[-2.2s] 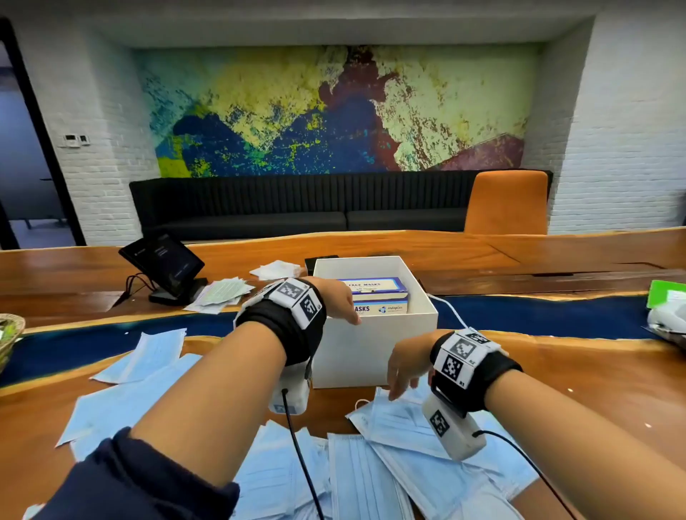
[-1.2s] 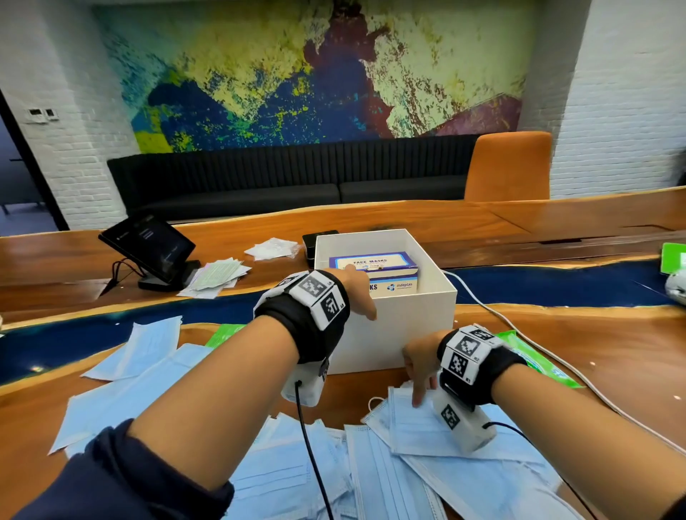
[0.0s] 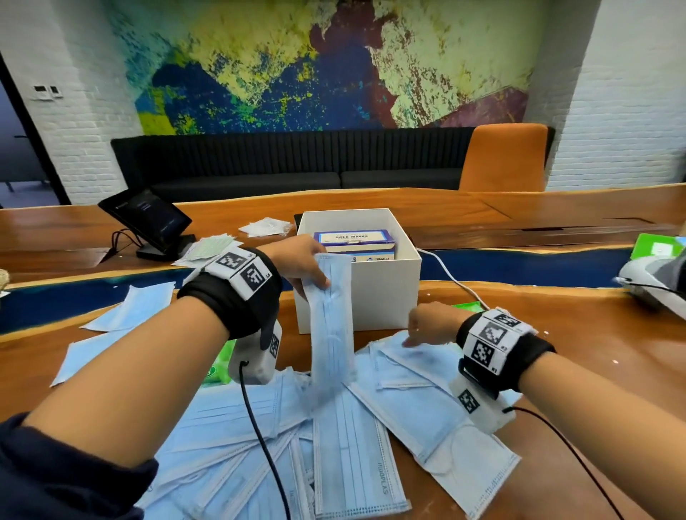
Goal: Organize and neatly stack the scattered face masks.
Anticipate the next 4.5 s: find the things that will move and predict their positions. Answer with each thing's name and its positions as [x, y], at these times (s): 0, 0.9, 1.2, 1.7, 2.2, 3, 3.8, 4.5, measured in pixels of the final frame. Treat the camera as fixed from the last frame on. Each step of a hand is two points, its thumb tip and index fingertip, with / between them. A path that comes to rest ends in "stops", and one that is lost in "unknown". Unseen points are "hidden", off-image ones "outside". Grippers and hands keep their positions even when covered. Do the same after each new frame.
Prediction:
blue face mask stack: [332, 322] [321, 333] [311, 329] [295, 310] [285, 298] [296, 292] [292, 241] [299, 262]
bunch of blue face masks: [439, 368] [410, 354] [403, 345] [393, 329] [379, 258] [357, 261] [395, 216] [413, 231]
left hand: [333, 284]/[334, 270] [331, 294]/[334, 276] [320, 282]/[318, 254] [306, 262]/[296, 241] [293, 244]/[288, 230] [317, 220]/[322, 232] [260, 172]/[253, 192] [291, 204]/[287, 215]
right hand: [402, 342]/[417, 336] [378, 338]/[379, 316] [372, 320]/[369, 303] [363, 287]/[367, 279] [373, 205]/[383, 191] [357, 218]/[356, 213] [406, 164]/[409, 159] [417, 188]/[412, 161]

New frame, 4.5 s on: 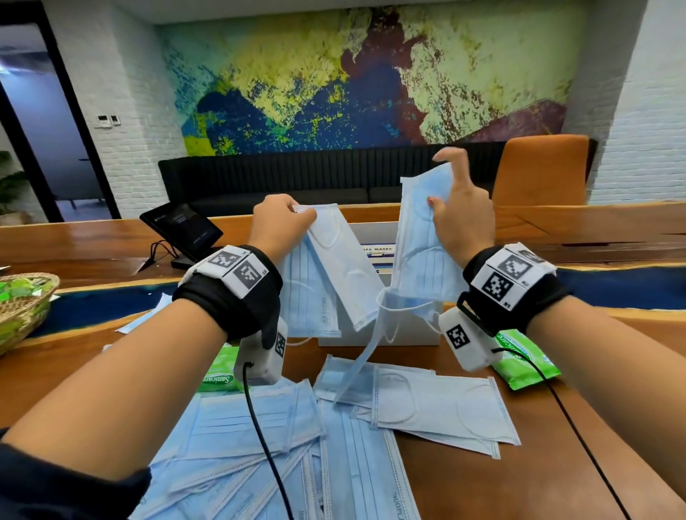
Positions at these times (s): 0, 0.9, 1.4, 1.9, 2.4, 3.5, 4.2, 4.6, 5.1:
blue face mask stack: [316, 270] [380, 295] [310, 301] [333, 312] [306, 308] [348, 323] [365, 314] [370, 315] [374, 324]
bunch of blue face masks: [429, 236] [407, 323] [390, 280] [392, 319] [408, 286] [393, 298] hidden hidden hidden
left hand: [310, 213]/[305, 224] [372, 255]/[376, 255] [302, 268]/[327, 267] [351, 267]/[345, 273] [315, 261]/[301, 259] [349, 279]/[351, 280] [358, 271]/[353, 238] [355, 236]/[343, 248] [372, 324]/[366, 276]
right hand: [438, 196]/[434, 170] [378, 271]/[371, 271] [396, 235]/[390, 240] [367, 270]/[367, 272] [402, 246]/[424, 213] [402, 262]/[412, 228] [374, 289]/[392, 235] [381, 288]/[380, 286] [376, 313]/[375, 294]

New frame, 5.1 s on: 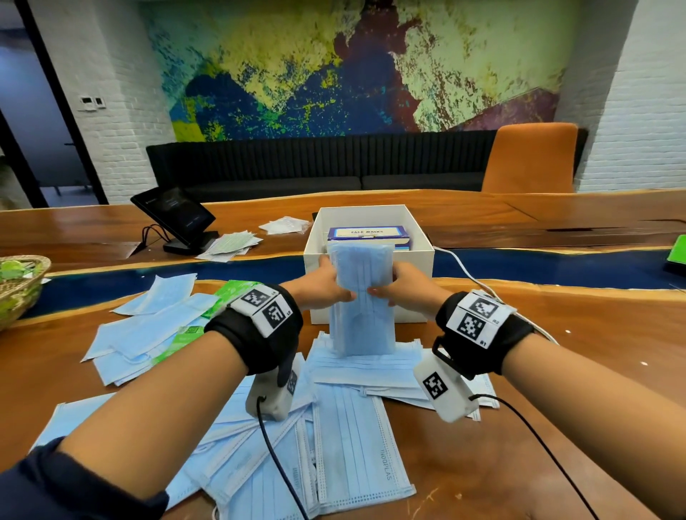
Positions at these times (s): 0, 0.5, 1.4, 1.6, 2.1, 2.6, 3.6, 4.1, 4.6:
blue face mask stack: [361, 299] [352, 298] [305, 278] [297, 281] [301, 276] [308, 275] [338, 245] [325, 301] [365, 305]
blue face mask: [367, 366] [367, 366] [362, 350] [373, 342] [369, 323] [392, 274] [419, 319] [373, 298] [382, 307]
left hand: [359, 299]/[355, 255] [338, 295]/[336, 280] [285, 272]/[293, 277] [280, 272]/[282, 276] [285, 267]/[289, 272] [291, 266]/[300, 271] [318, 235]/[321, 235] [365, 259]/[372, 255] [391, 253]/[386, 241]
right hand: [363, 289]/[363, 272] [365, 277]/[371, 260] [390, 344]/[396, 324] [401, 340]/[394, 310] [387, 298]/[393, 301] [406, 236]/[408, 239] [431, 268]/[402, 269] [387, 244]/[367, 242] [381, 238]/[372, 210]

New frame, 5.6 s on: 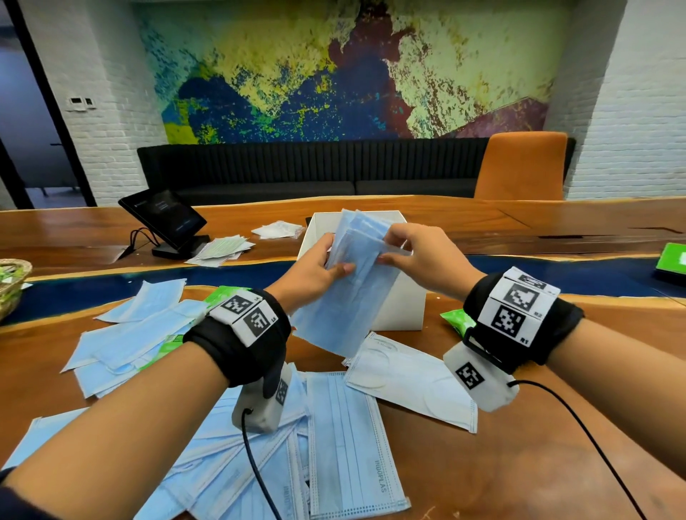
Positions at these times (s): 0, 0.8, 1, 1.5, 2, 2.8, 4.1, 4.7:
blue face mask stack: [348, 284] [333, 294] [335, 295] [335, 297] [321, 283] [365, 264] [335, 279] [339, 272]
white-sided face mask: [411, 381] [411, 381] [411, 381] [403, 384] [418, 288] hidden hidden hidden
white-sided face mask: hidden hidden hidden hidden [408, 384] [408, 384] [410, 380] [405, 223]
left hand: [359, 260]/[356, 240] [332, 270]/[333, 253] [334, 272]/[333, 254] [333, 271]/[333, 254] [317, 258]/[316, 242] [341, 202]/[353, 222] [327, 245]/[326, 236] [326, 238]/[329, 230]
right hand: [374, 257]/[381, 250] [410, 382]/[416, 359] [411, 384]/[419, 359] [406, 361]/[415, 349] [412, 254]/[419, 264] [345, 259]/[352, 264] [409, 378]/[418, 355] [396, 247]/[404, 225]

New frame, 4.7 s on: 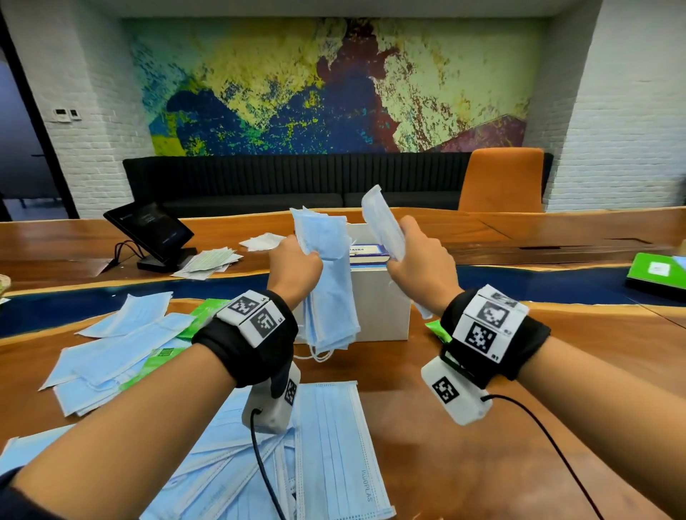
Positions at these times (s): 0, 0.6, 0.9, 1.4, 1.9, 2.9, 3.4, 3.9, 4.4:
blue face mask stack: [327, 281] [345, 275] [345, 284] [346, 317] [346, 323] [357, 325] [372, 316] [371, 318] [381, 319]
blue face mask: [338, 450] [338, 450] [338, 450] [338, 450] [338, 450] [338, 450] [338, 450] [327, 463] [328, 343]
left hand: [314, 249]/[317, 241] [333, 233]/[322, 226] [338, 257]/[337, 240] [355, 296]/[338, 263] [354, 293]/[315, 238] [343, 294]/[319, 266] [326, 399]/[303, 386] [317, 395]/[312, 379] [326, 277]/[325, 271]
right hand: [381, 256]/[388, 236] [326, 286]/[330, 248] [362, 273]/[381, 237] [362, 298]/[383, 270] [358, 293]/[368, 240] [360, 295]/[367, 278] [372, 287]/[380, 270] [370, 289]/[378, 272] [379, 287]/[381, 275]

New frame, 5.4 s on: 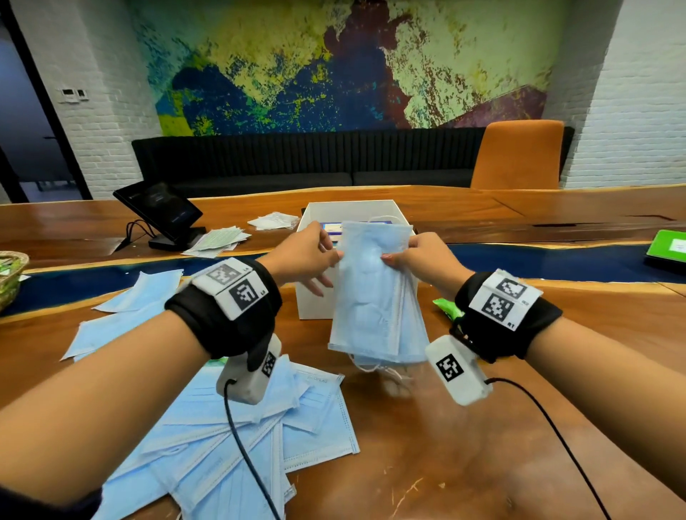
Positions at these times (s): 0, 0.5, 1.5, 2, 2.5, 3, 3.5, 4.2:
blue face mask stack: [381, 294] [372, 282] [338, 284] [337, 281] [337, 278] [331, 286] [331, 298] [371, 345]
left hand: [341, 249]/[334, 248] [365, 271]/[366, 269] [350, 270]/[349, 253] [345, 266]/[342, 247] [346, 267]/[343, 236] [344, 272]/[340, 244] [337, 285]/[343, 272] [350, 340]/[344, 337]
right hand: [382, 256]/[385, 256] [381, 246]/[374, 229] [377, 249]/[393, 243] [377, 246]/[387, 225] [376, 215]/[363, 260] [365, 258]/[364, 265] [394, 220]/[398, 216] [398, 312]/[404, 290]

